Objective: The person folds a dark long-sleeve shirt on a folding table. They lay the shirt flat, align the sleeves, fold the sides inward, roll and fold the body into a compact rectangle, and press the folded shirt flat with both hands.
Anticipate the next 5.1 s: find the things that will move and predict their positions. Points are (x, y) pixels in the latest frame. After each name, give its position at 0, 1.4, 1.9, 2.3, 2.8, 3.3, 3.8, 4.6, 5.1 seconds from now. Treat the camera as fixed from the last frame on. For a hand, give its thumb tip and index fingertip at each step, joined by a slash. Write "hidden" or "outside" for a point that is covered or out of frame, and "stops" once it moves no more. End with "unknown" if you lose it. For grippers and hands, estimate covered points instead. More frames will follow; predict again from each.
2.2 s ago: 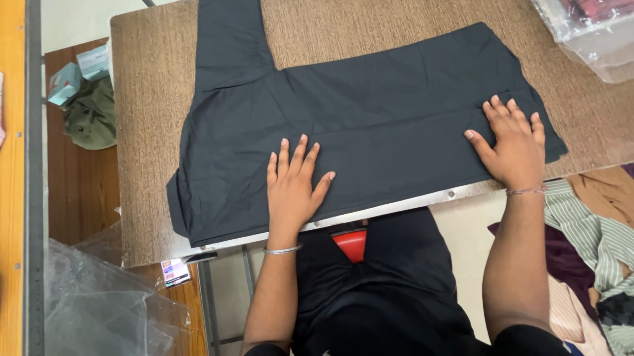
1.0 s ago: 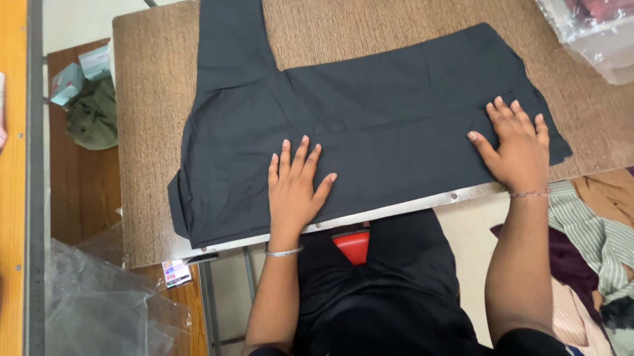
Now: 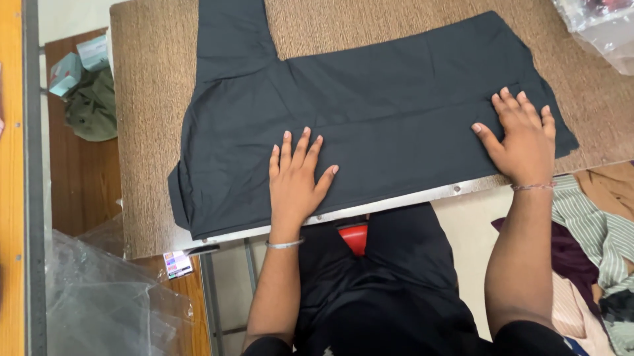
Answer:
dark long-sleeve shirt: (367, 125) (367, 125) (367, 125) (367, 125) (367, 125) (367, 125) (367, 125) (367, 125) (318, 140)
left hand: (335, 167)/(318, 137) (335, 168)/(317, 138) (299, 224)/(303, 187) (415, 309)/(444, 277) (274, 229)/(270, 208) (331, 164)/(301, 117) (307, 195)/(285, 158) (240, 191)/(214, 162) (226, 182)/(204, 161)
right hand: (474, 128)/(494, 97) (475, 127)/(495, 98) (499, 187)/(481, 155) (317, 278)/(298, 257) (407, 218)/(411, 198) (309, 167)/(308, 128) (379, 158)/(386, 119) (481, 123)/(506, 84) (488, 117)/(510, 82)

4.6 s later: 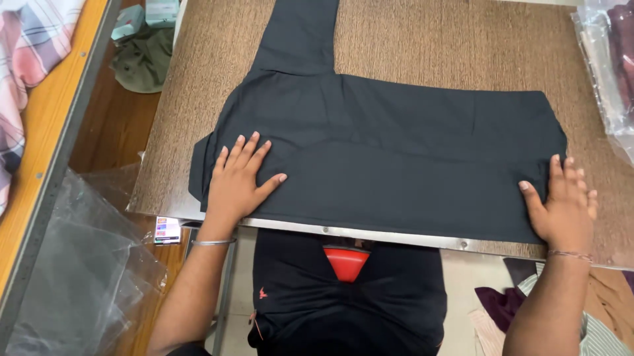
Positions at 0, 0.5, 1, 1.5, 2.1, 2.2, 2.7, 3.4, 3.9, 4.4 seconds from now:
dark long-sleeve shirt: (381, 153) (388, 152) (387, 148) (383, 156) (385, 155) (383, 153) (388, 176) (381, 188) (386, 162) (403, 139)
left hand: (282, 176)/(266, 141) (272, 163)/(258, 137) (258, 161)/(246, 140) (250, 169)/(238, 147) (249, 165)/(238, 145) (249, 162)/(237, 141) (261, 83)/(251, 75) (278, 75)/(262, 69) (266, 40)/(258, 42) (258, 36)/(249, 43)
right hand: (524, 184)/(556, 157) (531, 182)/(560, 157) (532, 179)/(560, 156) (525, 185)/(555, 161) (531, 183)/(561, 156) (537, 185)/(570, 154) (585, 122)/(590, 116) (530, 127)/(536, 121) unknown

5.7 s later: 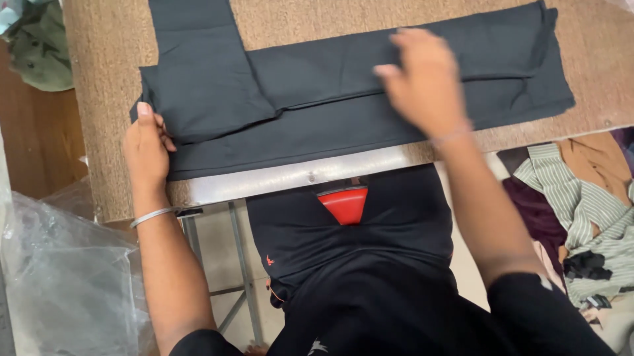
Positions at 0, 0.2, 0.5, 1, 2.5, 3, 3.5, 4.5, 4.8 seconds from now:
dark long-sleeve shirt: (357, 91) (357, 88) (366, 90) (357, 93) (341, 73) (340, 81) (344, 82) (341, 78) (342, 72)
left hand: (144, 108)/(168, 132) (157, 105)/(165, 127) stops
right hand: (388, 70)/(401, 41) (275, 78)/(290, 36) (286, 73)/(303, 28) (491, 19)/(505, 23) (508, 3)/outside (503, 8)/outside (526, 1)/outside (261, 88)/(246, 34) (248, 94)/(233, 61)

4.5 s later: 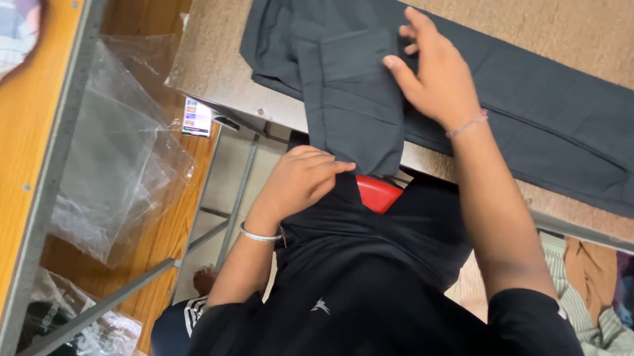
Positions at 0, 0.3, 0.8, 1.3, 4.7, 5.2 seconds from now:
dark long-sleeve shirt: (446, 99) (448, 95) (433, 88) (434, 89) (437, 115) (458, 107)
left hand: (335, 178)/(348, 164) (313, 175)/(325, 161) (228, 132)/(238, 119) (346, 181)/(354, 171) unknown
right hand: (389, 65)/(409, 14) (373, 63)/(383, 29) (411, 145)/(422, 134) (333, 278)/(312, 266) outside outside/(630, 153)

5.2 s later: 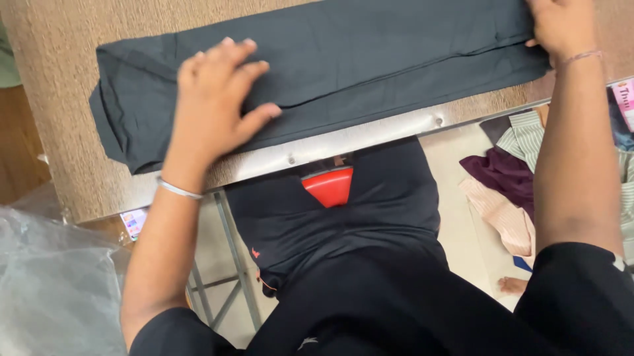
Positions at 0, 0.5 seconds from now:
left hand: (272, 108)/(259, 66) (279, 113)/(279, 76)

